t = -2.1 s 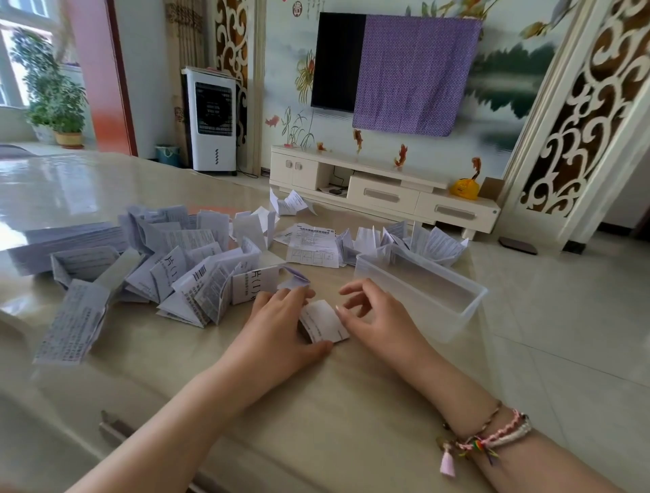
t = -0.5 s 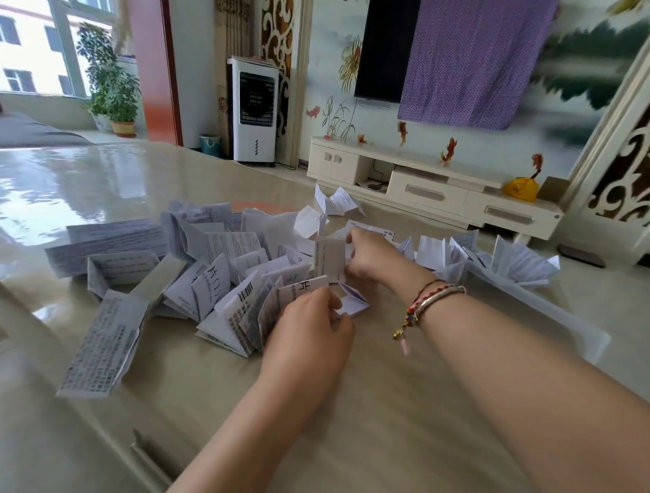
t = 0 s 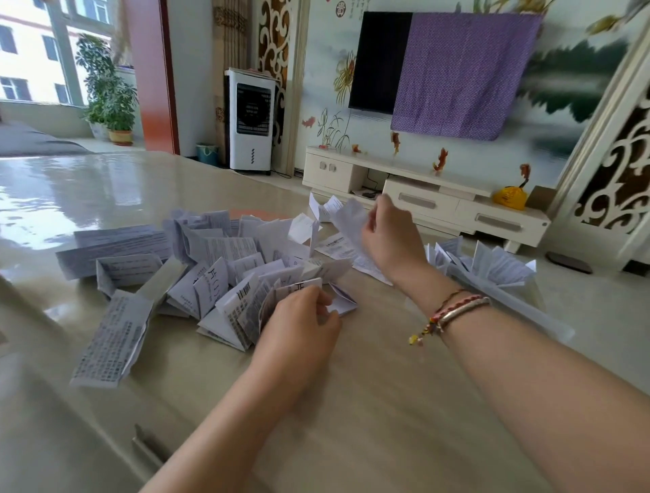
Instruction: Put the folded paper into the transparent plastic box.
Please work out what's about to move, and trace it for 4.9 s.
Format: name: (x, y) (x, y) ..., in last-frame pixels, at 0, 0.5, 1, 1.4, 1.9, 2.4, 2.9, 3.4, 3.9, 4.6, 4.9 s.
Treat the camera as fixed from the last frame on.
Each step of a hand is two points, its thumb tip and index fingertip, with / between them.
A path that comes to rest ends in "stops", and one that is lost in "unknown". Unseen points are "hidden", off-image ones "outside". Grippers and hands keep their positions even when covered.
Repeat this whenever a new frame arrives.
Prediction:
plain white paper: (350, 221) (376, 346) (393, 356) (387, 370) (387, 368) (385, 371) (391, 378) (399, 393) (380, 360) (372, 354) (377, 251)
left hand: (333, 306)/(332, 296) (374, 348)/(381, 319) (370, 360)/(367, 343) (365, 362)/(367, 334) (386, 378)/(374, 359) (363, 348)/(356, 313) (384, 373)/(372, 347) (402, 411)/(393, 367) (369, 354)/(367, 344) (351, 335)/(355, 321) (323, 307)/(335, 302)
right hand: (373, 217)/(372, 216) (405, 350)/(402, 344) (413, 347)/(428, 369) (404, 358)/(415, 325) (393, 384)/(390, 370) (403, 361)/(409, 342) (384, 383)/(378, 359) (398, 413)/(379, 360) (410, 360)/(395, 336) (391, 353)/(378, 351) (397, 252)/(388, 245)

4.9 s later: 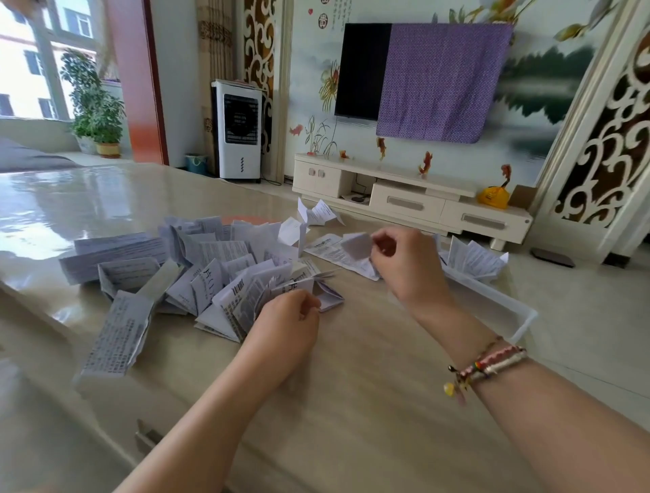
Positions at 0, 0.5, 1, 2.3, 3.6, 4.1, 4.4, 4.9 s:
plain white paper: (356, 246) (318, 272) stops
densely printed leaflet: (335, 253) (335, 253) (325, 246) (364, 333) (361, 346) (372, 357) (371, 346) (345, 306)
left hand: (310, 299)/(321, 295) (304, 292)/(313, 299) (305, 294)/(313, 302) (339, 344)/(348, 325) (332, 325)/(347, 307) (367, 359)/(370, 345) (370, 346)/(363, 351) (341, 282)/(353, 292)
right hand: (375, 247)/(367, 241) (343, 248)/(334, 239) (340, 254)/(337, 249) (406, 338)/(416, 363) (380, 335)/(380, 337) (372, 371)/(366, 350) (382, 354)/(366, 347) (353, 306)/(351, 285)

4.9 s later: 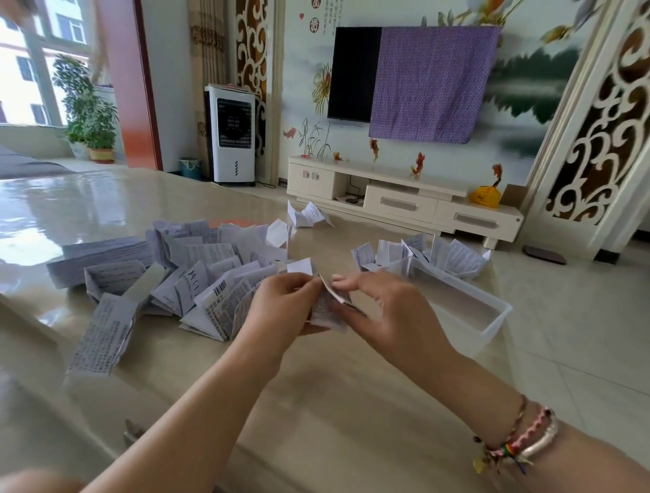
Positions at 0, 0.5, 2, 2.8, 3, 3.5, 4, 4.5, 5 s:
densely printed leaflet: (329, 305) (241, 291) (207, 289) (186, 263) (184, 270) hidden hidden hidden hidden
folded leaflet with large characters: (275, 294) (275, 294) (267, 295) (214, 285) (210, 289) (223, 294) hidden hidden hidden
folded leaflet with barcode: (218, 304) (218, 304) (218, 304) (218, 304) (218, 326) (264, 250) (251, 295) (222, 292) (201, 294)
folded leaflet with sparse print: hidden hidden hidden hidden hidden hidden hidden (274, 279) (258, 284)
left hand: (321, 281)/(333, 291) (226, 281)/(227, 265) (193, 281)/(213, 270) (187, 277)/(187, 237) (183, 284)/(187, 249) (204, 291)/(216, 262) (233, 295)/(251, 259) (217, 303)/(223, 244) (195, 301)/(206, 253)
right hand: (331, 303)/(331, 284) (290, 281)/(283, 265) (274, 289)/(269, 283) (232, 297)/(246, 270) (221, 316)/(236, 290) (287, 252)/(282, 256) (254, 289)/(258, 252) (283, 277)/(274, 243) (278, 275)/(257, 264)

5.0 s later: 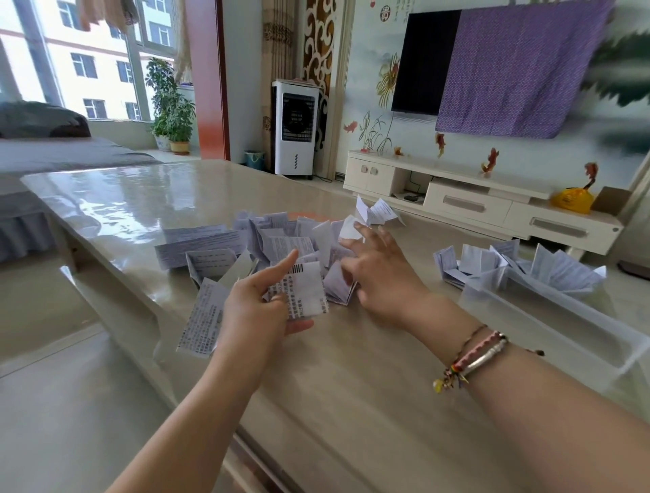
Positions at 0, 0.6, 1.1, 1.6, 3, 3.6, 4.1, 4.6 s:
plain white paper: hidden hidden hidden hidden (398, 285) (346, 270) (331, 294) (361, 301)
folded leaflet with barcode: (302, 291) (334, 279) hidden hidden hidden hidden hidden hidden
folded leaflet with sparse print: (340, 283) (380, 295) (355, 300) hidden hidden hidden hidden hidden
folded leaflet with fine print: hidden hidden (418, 279) (357, 306) (346, 304) (349, 317) (326, 327) (353, 336)
left hand: (285, 295)/(302, 248) (354, 273)/(358, 269) (346, 284)/(337, 293) (340, 272)/(347, 264) (349, 314)/(333, 284) (365, 303)/(370, 279) (332, 262)/(353, 274) (362, 275)/(377, 286)
right hand: (361, 274)/(338, 261) (374, 283)/(399, 286) (420, 252)/(415, 261) (362, 294)/(366, 276) (395, 299)/(395, 265) (373, 298)/(354, 285) (355, 318)/(340, 313) (379, 287)/(372, 289)

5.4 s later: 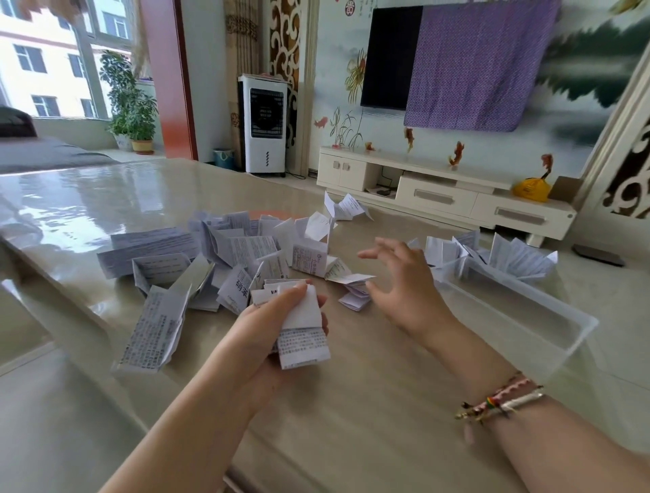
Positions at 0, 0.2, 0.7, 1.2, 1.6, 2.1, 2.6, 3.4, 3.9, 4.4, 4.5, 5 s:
cream folded paper: (350, 278) (347, 276) (350, 264) (324, 291) (322, 321) (302, 322) (297, 330) (284, 335) hidden hidden hidden hidden
folded leaflet with fine print: (304, 347) (307, 345) (309, 348) (309, 342) (313, 363) (302, 357) (297, 361) (285, 357) (298, 365) (291, 369) (286, 369) (284, 363)
small white folded paper: (355, 299) (355, 299) (355, 299) (355, 299) (355, 299) (355, 299) (321, 296) (276, 308) hidden hidden hidden hidden
blank cream folded paper: hidden hidden hidden (310, 250) (310, 250) (310, 250) (310, 250) (313, 251) (310, 316) (297, 322) (291, 319) (283, 317)
small folded printed slip: hidden hidden hidden hidden hidden hidden hidden (298, 275) (298, 275) (298, 275) (298, 275) (314, 247)
left hand: (312, 287)/(327, 294) (310, 285)/(318, 284) (308, 291)/(316, 291) (314, 294)/(329, 288) (312, 256)/(351, 297) (304, 278)/(311, 280) (300, 267)/(317, 293) (286, 288)/(298, 293) (308, 297)/(327, 298) (295, 268)/(320, 289) (278, 274)/(302, 290) (274, 271)/(292, 288)
right hand: (369, 282)/(358, 256) (366, 275)/(359, 274) (376, 265)/(371, 267) (354, 278)/(353, 282) (326, 299)/(322, 297) (342, 312)/(353, 282) (333, 273)/(326, 280) (335, 247)/(336, 251) (326, 289)/(316, 290) (298, 284)/(300, 271) (301, 269)/(308, 259) (325, 244)/(329, 258)

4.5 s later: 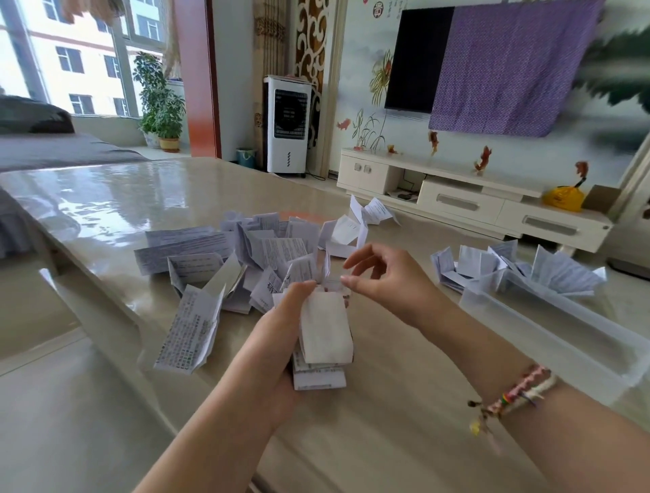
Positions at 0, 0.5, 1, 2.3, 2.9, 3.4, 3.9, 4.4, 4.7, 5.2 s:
folded leaflet with fine print: (319, 379) (318, 373) (319, 377) (294, 345) (275, 354) (312, 362) (322, 362) (313, 362) (323, 365) (317, 368)
blank cream folded paper: (326, 327) (319, 325) (317, 352) hidden hidden hidden hidden hidden hidden hidden
small folded printed slip: (333, 282) (350, 253) (299, 310) hidden hidden hidden hidden hidden hidden hidden
folded leaflet with bold lettering: (266, 291) (266, 291) hidden (301, 297) (281, 315) hidden hidden hidden hidden hidden
long folded printed slip: (301, 270) (301, 270) (301, 270) hidden (306, 277) (360, 304) (355, 322) (348, 343) (362, 270) (313, 315)
left hand: (313, 280)/(338, 298) (310, 277)/(326, 294) (330, 294)/(327, 294) (303, 258)/(291, 258) (288, 284)/(279, 276) (336, 267)/(318, 271) (346, 262)/(333, 277) (325, 290)/(326, 285) (326, 285)/(327, 288) (336, 283)/(334, 285)
right hand: (336, 275)/(343, 265) (361, 251)/(365, 265) (304, 309)/(314, 337) (302, 288)/(298, 293) (307, 279)/(315, 277) (371, 283)/(361, 285) (358, 297)/(350, 306) (358, 318)/(351, 330) (376, 273)/(373, 273) (318, 309)/(332, 260)

